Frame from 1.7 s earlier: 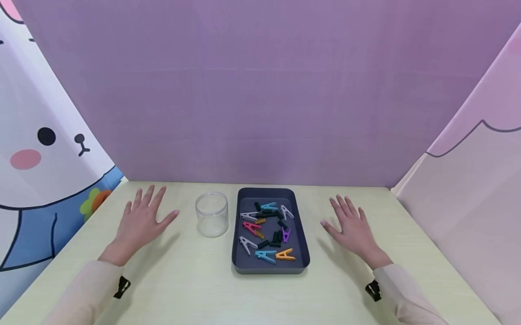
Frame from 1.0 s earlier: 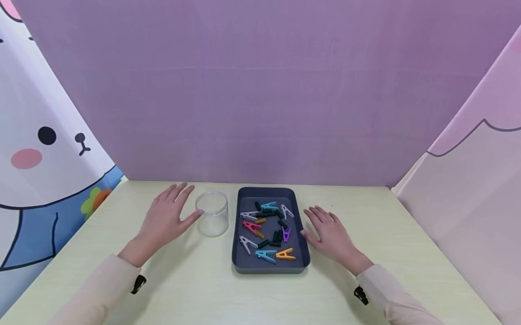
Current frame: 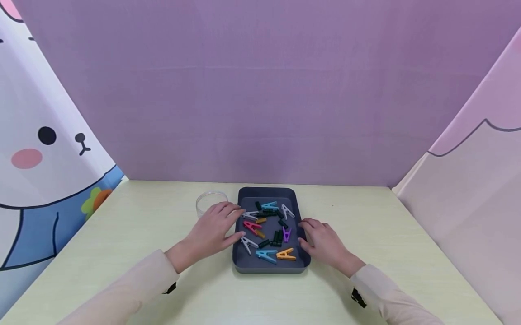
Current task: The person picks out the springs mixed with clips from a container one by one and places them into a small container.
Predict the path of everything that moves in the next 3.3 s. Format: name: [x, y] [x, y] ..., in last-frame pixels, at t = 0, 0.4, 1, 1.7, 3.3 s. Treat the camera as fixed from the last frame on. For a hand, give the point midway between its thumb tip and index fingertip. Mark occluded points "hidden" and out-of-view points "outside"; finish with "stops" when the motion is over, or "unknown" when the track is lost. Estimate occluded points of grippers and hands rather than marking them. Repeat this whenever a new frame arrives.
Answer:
left hand: [243, 223] [253, 231] [263, 237] [265, 245] unknown

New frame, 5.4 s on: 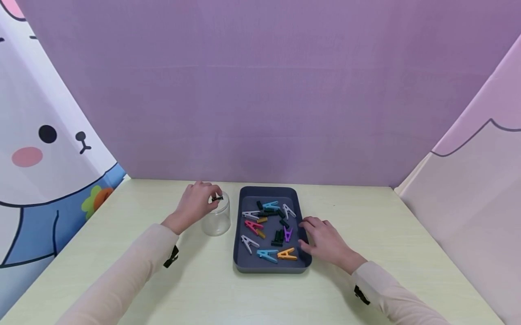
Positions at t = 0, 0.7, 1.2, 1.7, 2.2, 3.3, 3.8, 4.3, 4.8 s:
dark green spring: [217, 199] [226, 218] stops
left hand: [217, 199] [217, 198] [219, 195] [234, 199] [250, 218] [262, 237] [264, 238] stops

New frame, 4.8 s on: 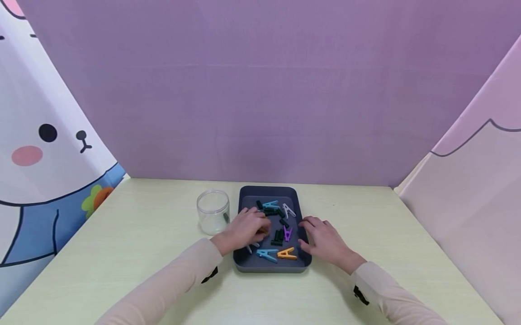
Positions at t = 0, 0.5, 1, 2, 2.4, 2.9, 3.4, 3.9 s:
yellow spring: [262, 230] [260, 218] [245, 199] [218, 197] [218, 200] [208, 231] stops
left hand: [266, 235] [264, 223] [248, 203] [220, 199] [219, 201] [219, 201] [219, 199] [227, 197]

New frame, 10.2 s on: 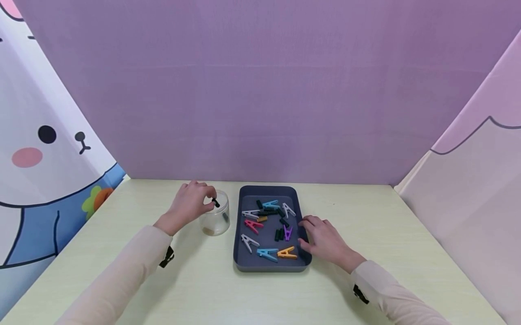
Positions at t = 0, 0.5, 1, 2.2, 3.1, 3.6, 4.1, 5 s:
dark green spring: [216, 202] [221, 230] stops
left hand: [212, 201] [212, 201] [214, 200] [254, 219] [273, 235] [278, 235] [277, 235] [272, 235]

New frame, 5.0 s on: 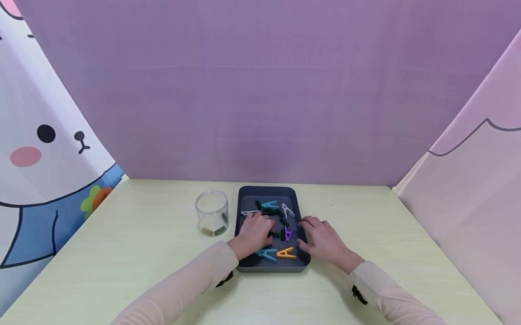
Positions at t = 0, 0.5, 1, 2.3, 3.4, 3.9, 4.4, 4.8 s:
dark green spring: [274, 235] [271, 230] [267, 222] [221, 194] [215, 200] [222, 223] [222, 223] hidden
left hand: [271, 236] [269, 231] [264, 222] [216, 196] [214, 201] [215, 200] [223, 196] [238, 205]

